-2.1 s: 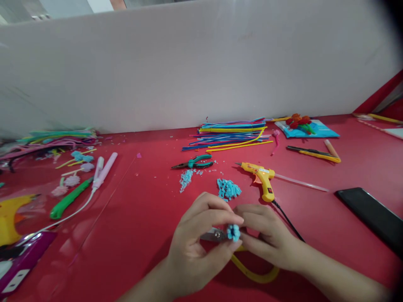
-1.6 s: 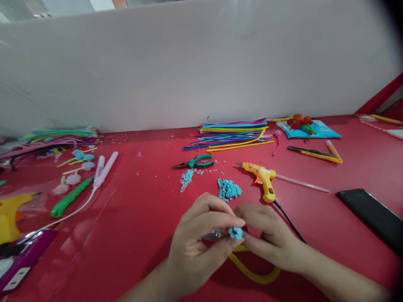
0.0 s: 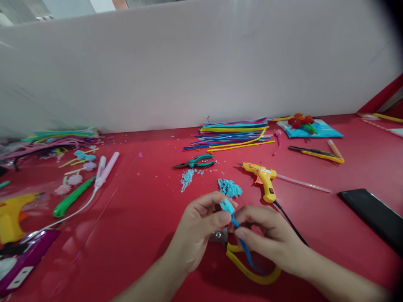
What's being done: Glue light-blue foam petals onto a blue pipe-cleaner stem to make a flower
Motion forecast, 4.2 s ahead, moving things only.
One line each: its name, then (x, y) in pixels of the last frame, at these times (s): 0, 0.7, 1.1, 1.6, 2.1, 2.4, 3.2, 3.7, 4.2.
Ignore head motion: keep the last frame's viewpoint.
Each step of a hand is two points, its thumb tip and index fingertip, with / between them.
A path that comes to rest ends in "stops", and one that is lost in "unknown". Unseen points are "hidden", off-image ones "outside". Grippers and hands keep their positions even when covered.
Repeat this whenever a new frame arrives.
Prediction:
blue pipe-cleaner stem with light-blue flower head: (239, 232) (240, 235) (237, 236) (217, 222) (225, 215) (221, 215) (211, 217) (214, 220) (216, 221)
yellow hot glue gun with black cord: (263, 174) (263, 174) (263, 174) (263, 174) (259, 173) (268, 155) (268, 182) (269, 198) (267, 197)
left hand: (233, 215)/(233, 210) (235, 209)/(232, 209) (234, 212)/(236, 212) (224, 192)/(220, 198) (226, 188)/(227, 194) (217, 186)/(222, 193) (215, 188)/(221, 196) (217, 189)/(221, 199) (217, 190)/(222, 199)
right hand: (237, 232)/(239, 239) (232, 219)/(232, 229) (230, 217)/(229, 230) (253, 185)/(261, 197) (258, 180)/(266, 185) (264, 170)/(264, 171) (260, 204)/(253, 197) (260, 212)/(251, 208) (257, 211)/(244, 198)

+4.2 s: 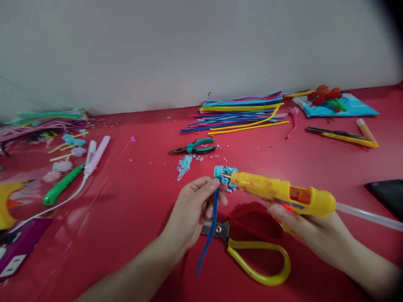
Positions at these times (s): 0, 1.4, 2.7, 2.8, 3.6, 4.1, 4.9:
blue pipe-cleaner stem with light-blue flower head: (214, 218) (214, 217) (209, 207) (209, 207) (219, 219) (222, 224) (222, 226)
yellow hot glue gun with black cord: (285, 195) (285, 195) (272, 165) stops
left hand: (217, 181)/(222, 191) (218, 180)/(222, 191) (215, 175)/(220, 184) (215, 175)/(220, 184) (228, 188)/(232, 198) (234, 194)/(237, 206) (233, 194)/(235, 206)
right hand: (267, 208)/(250, 192) (268, 208)/(250, 192) (232, 193)/(228, 194) (230, 192)/(226, 194) (247, 180)/(244, 183) (243, 183)/(243, 186) (245, 194)/(239, 185)

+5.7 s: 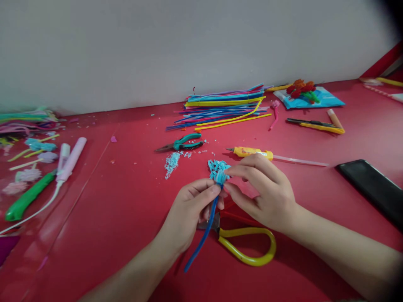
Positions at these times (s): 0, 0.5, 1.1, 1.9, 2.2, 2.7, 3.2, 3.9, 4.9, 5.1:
blue pipe-cleaner stem with light-blue flower head: (211, 219) (211, 218) (211, 219) (213, 210) (213, 210) (206, 198) (200, 200) (197, 201) (202, 201) (202, 200)
yellow hot glue gun with black cord: (254, 154) (254, 154) (254, 154) (254, 154) (254, 154) (252, 155) (247, 143) (259, 164) (262, 186) (262, 186)
left hand: (220, 188)/(223, 199) (221, 188)/(223, 201) (221, 189)/(223, 202) (220, 188)/(223, 200) (221, 188)/(223, 195) (209, 177)/(208, 183) (204, 174)/(207, 179) (202, 176)/(208, 182) stops
right hand: (231, 187)/(226, 177) (231, 187)/(226, 178) (230, 188)/(225, 180) (227, 195)/(217, 181) (229, 185)/(223, 176) (254, 164)/(267, 170) (252, 154)/(249, 155) (246, 176)/(240, 180) (249, 195)/(241, 197) (248, 195)/(243, 197)

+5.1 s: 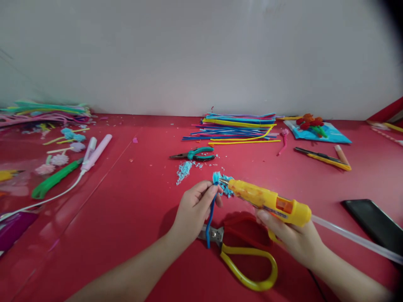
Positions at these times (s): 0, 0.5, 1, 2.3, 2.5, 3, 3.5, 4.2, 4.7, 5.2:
blue pipe-cleaner stem with light-blue flower head: (212, 210) (212, 210) (212, 209) (206, 203) (207, 205) (210, 209) (210, 210) (216, 221) stops
yellow hot glue gun with black cord: (272, 205) (272, 204) (272, 206) (274, 198) (272, 179) (260, 177) stops
left hand: (215, 187)/(221, 194) (216, 189)/(220, 196) (216, 188)/(221, 197) (210, 181)/(214, 188) (211, 181)/(215, 187) (215, 185)/(219, 192) (217, 186)/(220, 195) (230, 200)/(232, 210) (232, 202)/(229, 215) (229, 202)/(225, 216)
right hand: (257, 211)/(252, 213) (257, 211)/(255, 217) (256, 213)/(253, 217) (259, 206)/(257, 212) (258, 193)/(253, 190) (261, 182)/(270, 194) (234, 188)/(231, 190) (239, 190)/(238, 194) (238, 192)/(239, 194) (240, 202)/(234, 196)

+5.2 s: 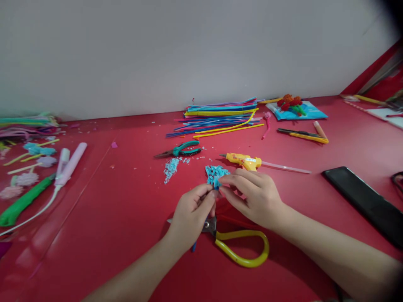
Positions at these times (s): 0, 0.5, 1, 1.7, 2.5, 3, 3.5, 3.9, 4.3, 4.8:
blue pipe-cleaner stem with light-blue flower head: (205, 215) (204, 213) (204, 212) (209, 205) (209, 203) (209, 203) (209, 202) (210, 202) (207, 212) (203, 204)
left hand: (217, 193)/(215, 207) (215, 190)/(216, 203) (216, 192)/(216, 208) (215, 194)/(216, 206) (215, 196)/(216, 207) (214, 196)/(217, 207) (215, 197)/(217, 208) (216, 194)/(217, 208) (206, 181)/(212, 190) (206, 180)/(209, 187)
right hand: (227, 191)/(220, 186) (232, 183)/(237, 189) (226, 186)/(222, 180) (226, 191)/(222, 184) (226, 192)/(221, 185) (227, 193)/(222, 185) (227, 194)/(221, 185) (227, 193)/(222, 185) (236, 167)/(247, 176) (244, 167)/(257, 175)

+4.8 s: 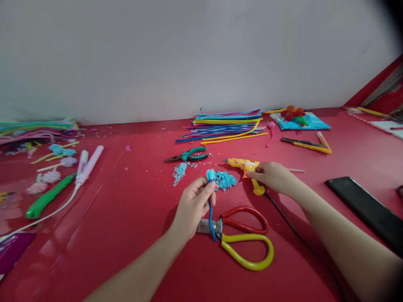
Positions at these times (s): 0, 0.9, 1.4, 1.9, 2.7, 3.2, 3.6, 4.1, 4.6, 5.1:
blue pipe-cleaner stem with light-blue flower head: (211, 206) (204, 207) (205, 207) (205, 208) (205, 208) (204, 206) (203, 203) (206, 207) (208, 209) (208, 210)
yellow hot glue gun with black cord: (249, 169) (243, 181) (244, 181) (244, 182) (245, 182) (245, 183) (255, 163) (255, 163) (247, 158) (247, 158)
left hand: (214, 184)/(216, 190) (207, 180)/(210, 188) (207, 180)/(211, 188) (207, 181)/(212, 189) (207, 181)/(212, 188) (207, 180)/(209, 189) (205, 179)/(210, 185) (211, 181)/(216, 187) (212, 182)/(218, 189) (213, 183)/(217, 191)
right hand: (249, 173)/(261, 181) (238, 185)/(240, 197) (236, 186)/(235, 195) (235, 186)/(227, 184) (235, 188)/(226, 185) (234, 190)/(228, 190) (249, 178)/(244, 172) (247, 169)/(260, 180) (244, 171)/(243, 168) (233, 180)/(233, 182)

